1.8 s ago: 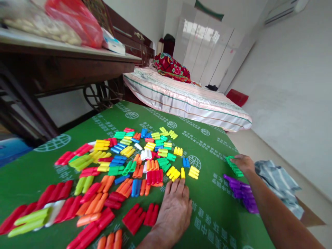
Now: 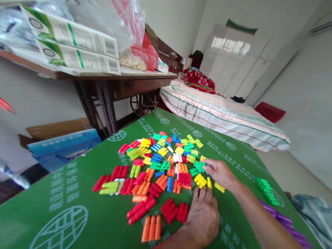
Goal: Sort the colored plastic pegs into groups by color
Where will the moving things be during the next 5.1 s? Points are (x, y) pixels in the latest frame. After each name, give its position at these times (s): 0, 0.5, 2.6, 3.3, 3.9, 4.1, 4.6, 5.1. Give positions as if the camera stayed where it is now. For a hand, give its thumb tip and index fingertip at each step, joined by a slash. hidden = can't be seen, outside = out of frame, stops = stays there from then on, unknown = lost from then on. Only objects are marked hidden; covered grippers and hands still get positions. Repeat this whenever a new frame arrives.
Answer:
green plastic peg block: (201, 167) (227, 202) hidden (267, 185) (267, 186) (268, 186) (271, 190) (271, 190)
left hand: (221, 216)/(214, 199) (217, 207)/(215, 190) (213, 202)/(218, 192) (213, 204)/(217, 193) (214, 205)/(217, 194) (214, 204)/(217, 194) (215, 207)/(217, 196) (216, 211)/(217, 198)
right hand: (203, 168)/(199, 169) (225, 196)/(225, 202) unknown

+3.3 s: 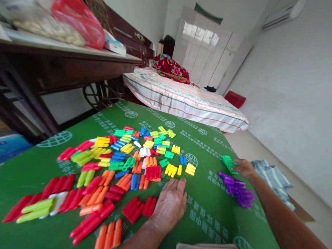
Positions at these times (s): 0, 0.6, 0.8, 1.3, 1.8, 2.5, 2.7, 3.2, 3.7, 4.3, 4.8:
green plastic peg block: (163, 163) (163, 163) (163, 163) (163, 163) (163, 163) (164, 165) (165, 164) (165, 164) (229, 160) (230, 163) (231, 164)
right hand: (233, 168)/(232, 163) (232, 168)/(232, 163) (232, 168)/(232, 163) (203, 171)/(202, 165) (168, 169)/(166, 164) (161, 167)/(163, 167) (163, 167)/(164, 168) (166, 168)/(164, 163) (232, 162)/(230, 160) (235, 166)/(233, 164) (233, 167)/(233, 165)

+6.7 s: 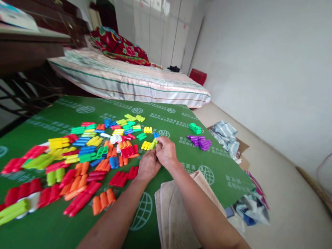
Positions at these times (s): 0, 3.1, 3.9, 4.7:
left hand: (158, 158)/(159, 153) (159, 165)/(161, 160) (156, 162)/(157, 153) (160, 160)/(157, 152)
right hand: (158, 146)/(153, 141) (167, 198)/(162, 189) (171, 179)/(173, 173) (172, 178)/(172, 172)

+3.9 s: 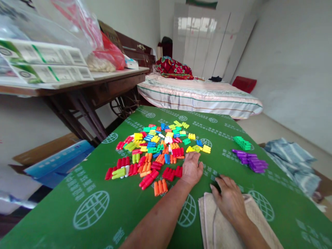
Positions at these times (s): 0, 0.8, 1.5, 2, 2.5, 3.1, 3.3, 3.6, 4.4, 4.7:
yellow-green plastic peg block: (197, 148) (197, 148) (198, 152) (203, 158) (203, 158) (201, 155) (202, 155) (202, 155) (203, 156) (203, 158)
left hand: (200, 163)/(201, 155) (202, 163)/(200, 155) (199, 163)/(200, 159) (201, 164)/(203, 166) (202, 163)/(201, 156) (200, 160)/(198, 153) (200, 160)/(199, 154) (200, 160)/(200, 155) (201, 161)/(202, 155) (201, 162)/(202, 157)

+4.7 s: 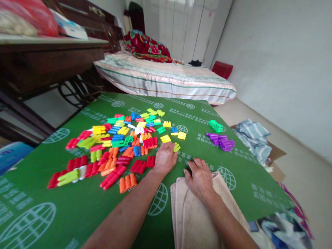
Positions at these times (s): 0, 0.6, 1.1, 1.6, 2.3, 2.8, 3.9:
right hand: (188, 169)/(187, 166) (179, 152)/(178, 143) (177, 153)/(173, 146) stops

